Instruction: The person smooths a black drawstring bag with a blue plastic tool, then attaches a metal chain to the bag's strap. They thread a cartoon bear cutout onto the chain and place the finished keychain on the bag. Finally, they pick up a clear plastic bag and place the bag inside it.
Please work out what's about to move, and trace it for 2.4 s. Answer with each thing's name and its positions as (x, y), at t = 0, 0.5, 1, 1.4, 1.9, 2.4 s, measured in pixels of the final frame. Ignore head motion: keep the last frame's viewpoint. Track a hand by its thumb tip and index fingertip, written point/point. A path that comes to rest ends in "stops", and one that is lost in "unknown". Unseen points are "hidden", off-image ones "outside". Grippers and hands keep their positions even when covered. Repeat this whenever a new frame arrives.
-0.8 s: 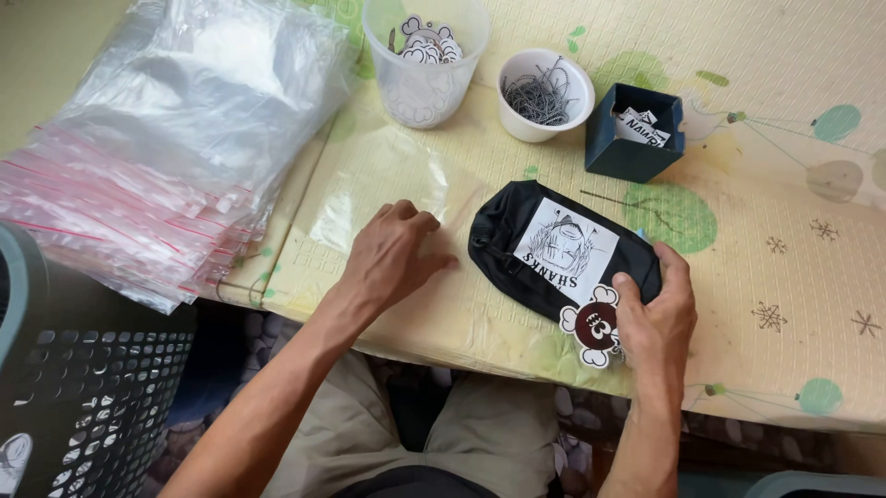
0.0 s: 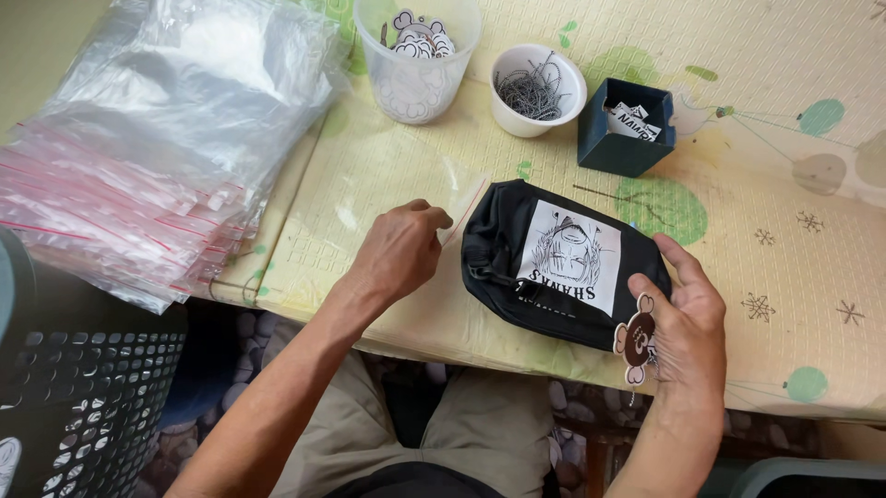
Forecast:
black pouch with Shanks label and cartoon tag: (562, 266) (554, 271) (531, 261) (517, 247) (492, 240) (495, 247)
single clear plastic bag: (388, 205) (392, 209) (392, 201) (385, 203) (376, 218) (365, 222)
left hand: (423, 233)/(445, 224) (446, 256)/(468, 224) (452, 267)/(477, 235) (456, 261)/(475, 232) (469, 263)/(487, 230) (457, 248)/(471, 223)
right hand: (635, 276)/(655, 234) (615, 271)/(644, 229) (587, 260)/(617, 222) (576, 247)/(597, 209) (557, 242)/(573, 206) (538, 309)/(577, 215)

